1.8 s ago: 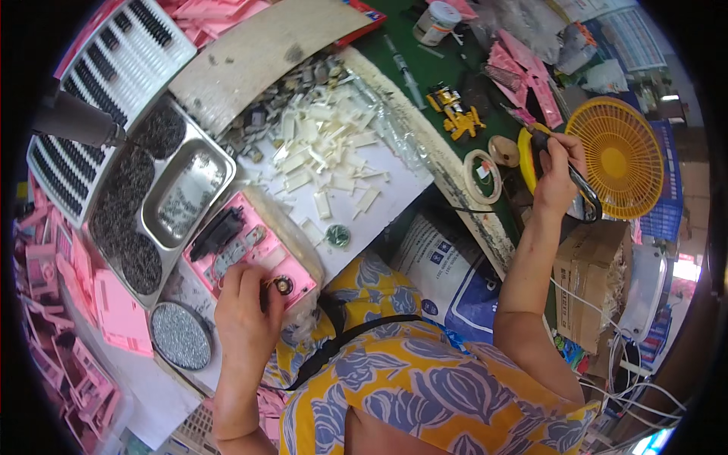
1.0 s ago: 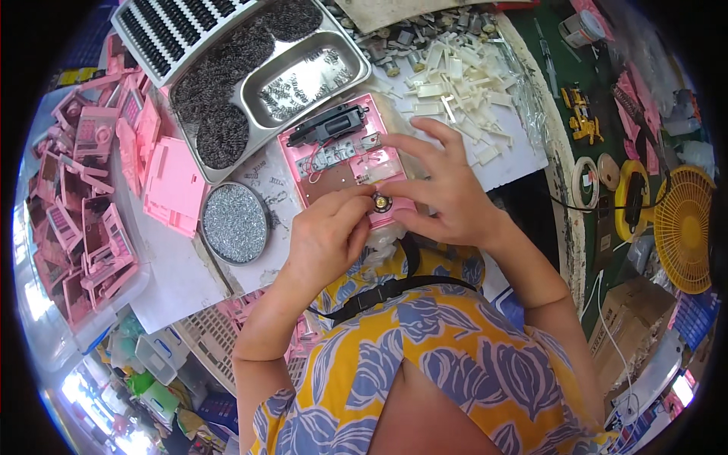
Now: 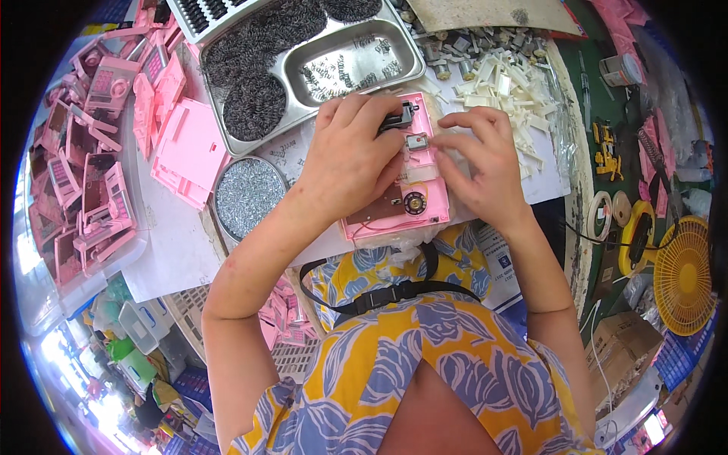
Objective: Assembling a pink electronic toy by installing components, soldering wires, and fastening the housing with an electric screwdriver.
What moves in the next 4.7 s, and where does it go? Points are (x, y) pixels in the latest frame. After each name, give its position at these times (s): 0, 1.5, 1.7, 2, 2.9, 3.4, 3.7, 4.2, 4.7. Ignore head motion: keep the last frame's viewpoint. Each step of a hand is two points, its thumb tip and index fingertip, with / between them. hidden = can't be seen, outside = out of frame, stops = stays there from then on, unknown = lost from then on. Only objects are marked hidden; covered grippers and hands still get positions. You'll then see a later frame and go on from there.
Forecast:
pink toy housing with electronics: (396, 171) (394, 181) (394, 181) (394, 181) (394, 181) (394, 181) (400, 227) (396, 227) (385, 233)
pink plastic back cover: hidden hidden hidden hidden (306, 129) (393, 157) (386, 162) (378, 167) (375, 168)
left hand: (392, 159)/(397, 142) (370, 206)/(389, 164) (375, 223)/(400, 176) (375, 228)/(404, 175) (345, 165)/(369, 102) (380, 176)/(329, 114) (370, 184)/(321, 127) (343, 217)/(329, 176) (258, 182)/(252, 193)
right hand: (442, 154)/(441, 142) (486, 26)/(486, 22) outside outside (477, 194)/(499, 175) (444, 195)/(454, 138) (437, 193)/(435, 140) (435, 186)/(426, 143) outside

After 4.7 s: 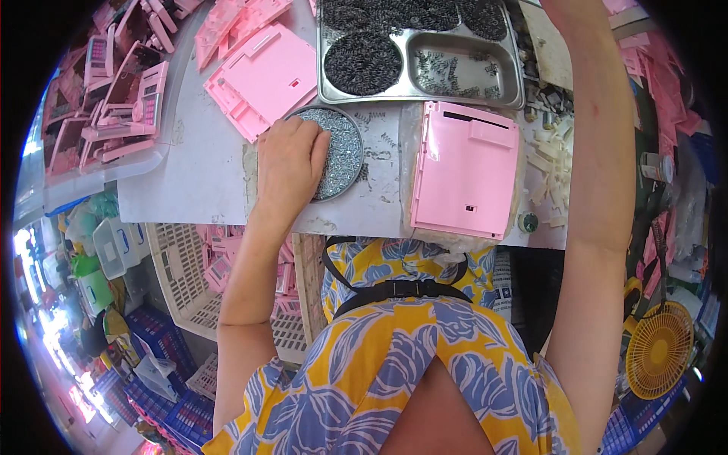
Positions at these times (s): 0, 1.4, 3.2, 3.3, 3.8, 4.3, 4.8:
grey electric screwdriver: hidden (636, 255) (630, 261) (642, 262) (621, 227) (641, 264) (650, 197)
left hand: (328, 136)/(316, 145) (322, 133)/(310, 137) (324, 150)/(314, 147) (312, 135)/(300, 141) (420, 184)/(415, 176) (487, 210)/(498, 200) (420, 153)/(411, 135)

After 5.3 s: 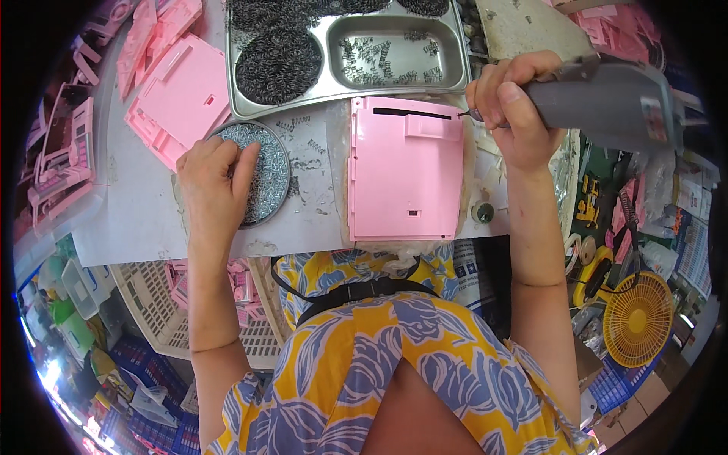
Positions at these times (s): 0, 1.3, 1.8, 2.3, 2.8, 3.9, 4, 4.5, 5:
grey electric screwdriver: (586, 105) (476, 41) (443, 128) (423, 137) (408, 162) (421, 145) (421, 221) (435, 336) (413, 359)
left hand: (255, 156)/(242, 162) (256, 161)/(250, 163) (355, 168)/(351, 162) (333, 166)/(320, 153) (359, 180)/(353, 166) (328, 188)/(320, 184) (345, 188)/(343, 184) (349, 217)/(369, 196) (355, 212)/(373, 191)
right hand: (511, 90)/(513, 72) (365, 60)/(371, 40) (412, 175)/(378, 84) (362, 174)/(358, 105) (382, 200)/(355, 116) (327, 184)/(340, 141) (372, 233)/(361, 146) (393, 318)/(398, 265) (340, 299)/(352, 283)

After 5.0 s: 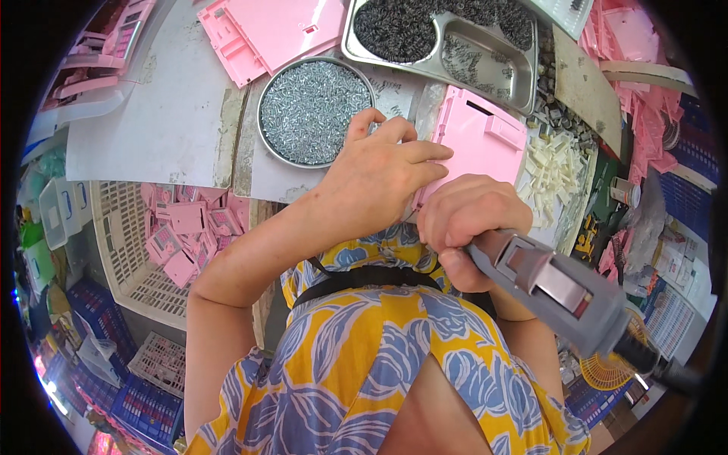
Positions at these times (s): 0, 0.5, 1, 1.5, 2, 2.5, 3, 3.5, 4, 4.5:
pink plastic back cover: (478, 148) (478, 195) hidden hidden hidden hidden hidden hidden hidden hidden
grey electric screwdriver: (546, 290) (629, 319) (676, 252) (666, 175) (671, 122) stops
pink toy housing with circuit board and wires: hidden hidden hidden hidden hidden (478, 186) (469, 163) (470, 166) (467, 164) (477, 168)
left hand: (418, 186)/(440, 171) (530, 180)/(532, 155) (171, 172)/(168, 167) unknown
right hand: (434, 251)/(456, 234) (656, 362)/(671, 336) (629, 283)/(648, 197) (635, 176)/(642, 128) (650, 169)/(679, 172) (514, 170)/(475, 144) (502, 164)/(515, 174) (483, 182)/(493, 183) (485, 232)/(505, 219) (513, 187)/(515, 181)

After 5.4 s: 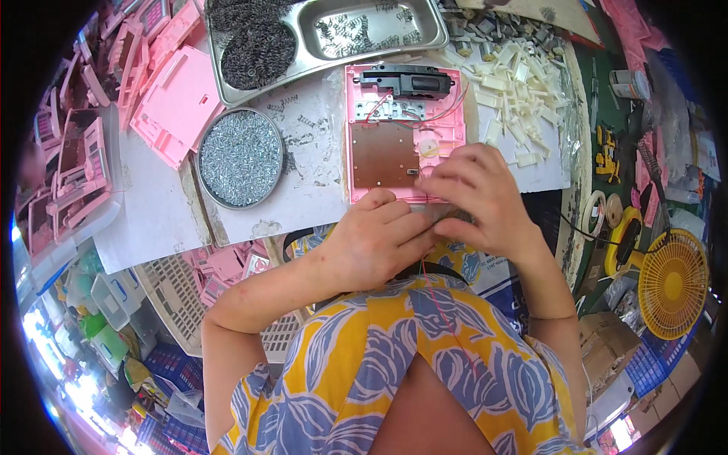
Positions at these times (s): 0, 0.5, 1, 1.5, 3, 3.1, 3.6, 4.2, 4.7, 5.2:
white plastic latch: hidden hidden hidden hidden hidden hidden (498, 122) (516, 90) (450, 65) (439, 137)
small metal spring: hidden hidden hidden hidden hidden hidden hidden hidden (386, 63) (396, 123)
left hand: (417, 251)/(433, 237) (335, 200)/(328, 205) (357, 221)/(355, 197) (367, 217)/(371, 203) (366, 216)/(369, 199) (363, 215)/(367, 201) (358, 46)/(350, 42) (355, 9)/outside (368, 65)/(388, 65) (388, 118)/(406, 128)
right hand: (434, 233)/(434, 189) (409, 219)/(401, 188) (369, 215)/(373, 203) outside (444, 190)/(448, 179) (469, 175)/(469, 161) (511, 120)/(504, 106) (506, 100)/(506, 79) (449, 88)/(440, 53) (449, 153)/(437, 125)

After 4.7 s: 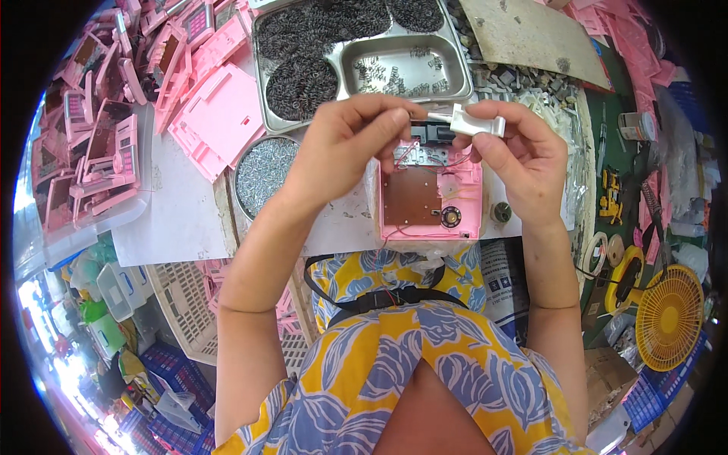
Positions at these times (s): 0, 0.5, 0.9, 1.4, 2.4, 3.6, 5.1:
white plastic latch: (473, 123) (459, 186) (435, 219) (435, 232) (514, 172) (456, 190) (455, 189)
smartphone: hidden hidden (620, 299) hidden hidden hidden (593, 314)
small metal spring: (419, 115) (422, 169) hidden hidden (488, 162) hidden hidden
left hand: (404, 116)/(420, 116) (417, 165)/(430, 174) (412, 208)/(414, 217) (413, 225)/(413, 226) (459, 204)/(460, 194) (435, 225)/(440, 211) (427, 224)/(443, 209)
right hand: (471, 144)/(466, 111) (466, 200)/(459, 176) (445, 240)/(441, 212) (448, 256)/(446, 230) (513, 187)/(521, 167) (466, 200)/(469, 184) (607, 331)/(598, 315)

